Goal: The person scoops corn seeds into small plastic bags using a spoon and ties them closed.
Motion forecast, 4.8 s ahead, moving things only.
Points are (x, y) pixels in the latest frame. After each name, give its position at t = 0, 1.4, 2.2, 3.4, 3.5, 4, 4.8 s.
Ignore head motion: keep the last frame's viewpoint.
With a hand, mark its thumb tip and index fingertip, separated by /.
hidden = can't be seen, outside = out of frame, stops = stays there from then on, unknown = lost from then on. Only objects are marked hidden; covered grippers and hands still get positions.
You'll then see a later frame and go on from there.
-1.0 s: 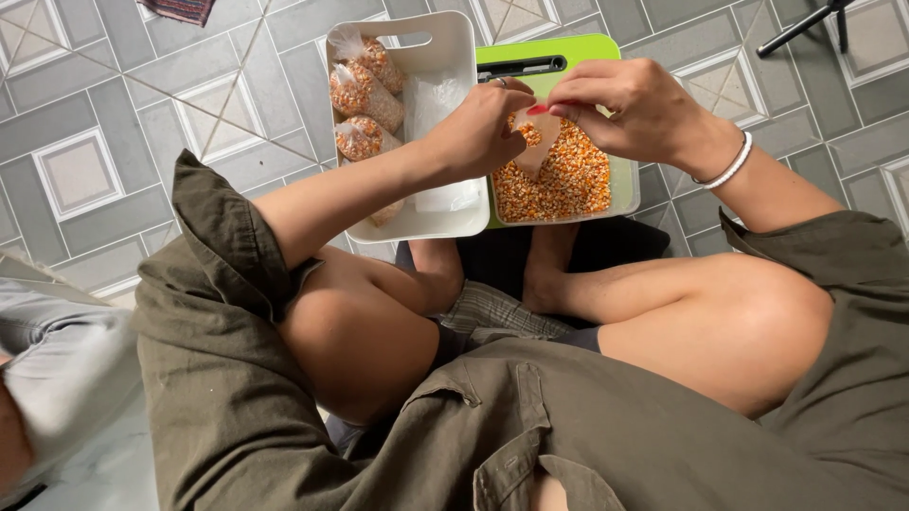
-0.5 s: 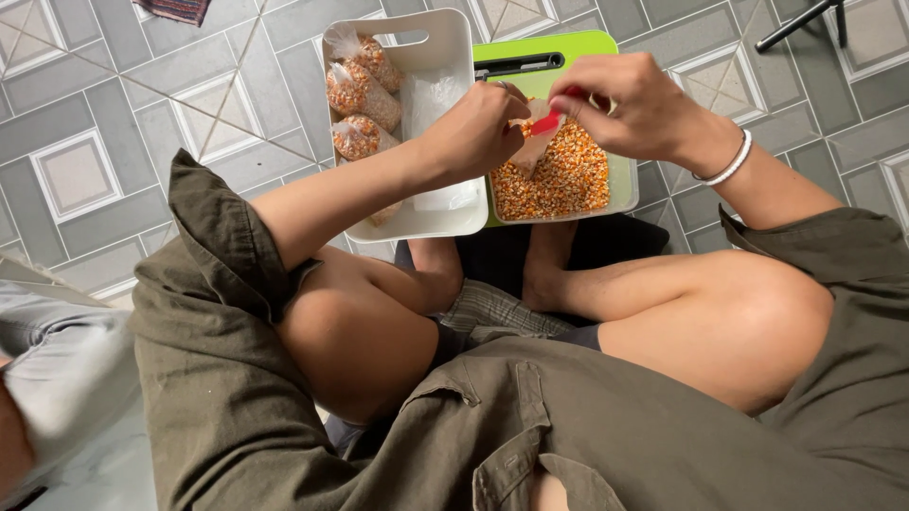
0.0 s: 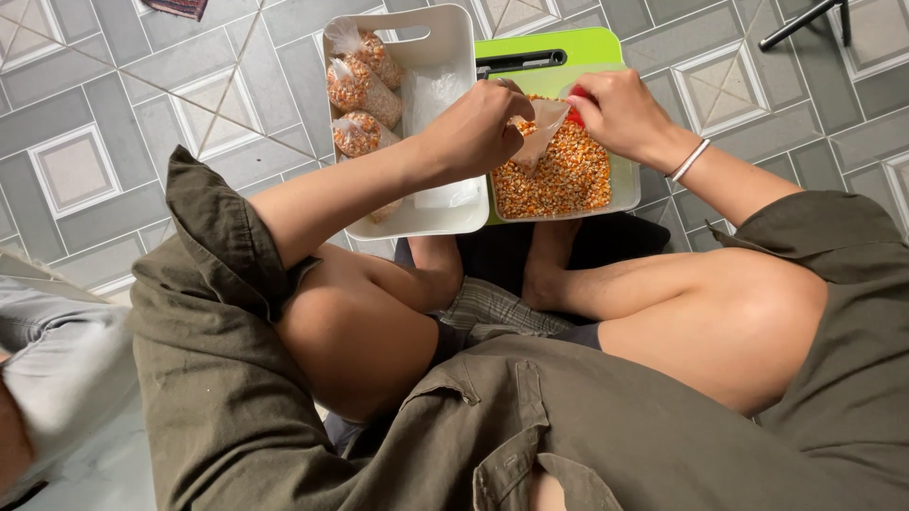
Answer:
red plastic spoon: (577, 108) (558, 99) (579, 96) (607, 59) (609, 56) (584, 69) (589, 66)
left hand: (504, 133)/(525, 123) (507, 134)/(524, 117) (529, 153)/(506, 154) (526, 156)/(518, 159) (525, 156)/(517, 160) (531, 154)/(526, 157) (518, 119)/(528, 124)
right hand: (577, 99)/(572, 105) (561, 79)/(556, 79) (577, 89)/(578, 97) (615, 22)/(609, 33) (619, 19)/(612, 31) (592, 32)/(592, 35) (596, 32)/(596, 32)

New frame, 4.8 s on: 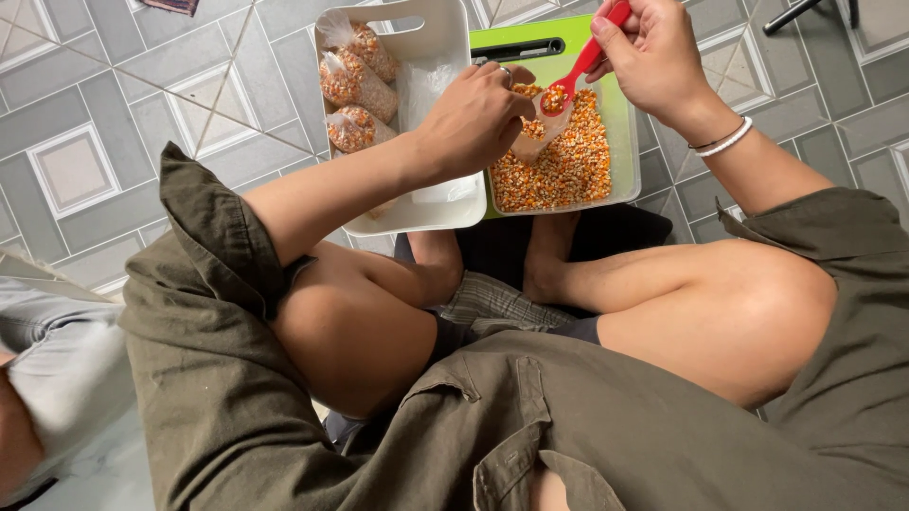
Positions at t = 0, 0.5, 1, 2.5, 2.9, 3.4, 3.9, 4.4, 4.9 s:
red plastic spoon: (587, 58) (555, 87) (534, 106) (558, 116) (571, 71) (540, 84) (562, 65) (538, 121) (543, 124)
small clear plastic bag: (541, 128) (540, 127) (522, 131) (513, 147) (518, 132) stops
left hand: (515, 113)/(526, 117) (509, 122)/(516, 124) (494, 126)/(495, 126) (492, 135)/(505, 129) (497, 132)/(511, 115) (494, 133)/(512, 115) (488, 134)/(503, 113) (496, 133)/(507, 112) (494, 137)/(503, 124)
right hand: (593, 24)/(594, 23) (559, 78)/(551, 72) (539, 94)/(533, 90) (555, 91)/(551, 92) (574, 37)/(569, 48) (541, 62)/(535, 58) (563, 42)/(558, 49) (538, 117)/(538, 123) (538, 118)/(540, 129)

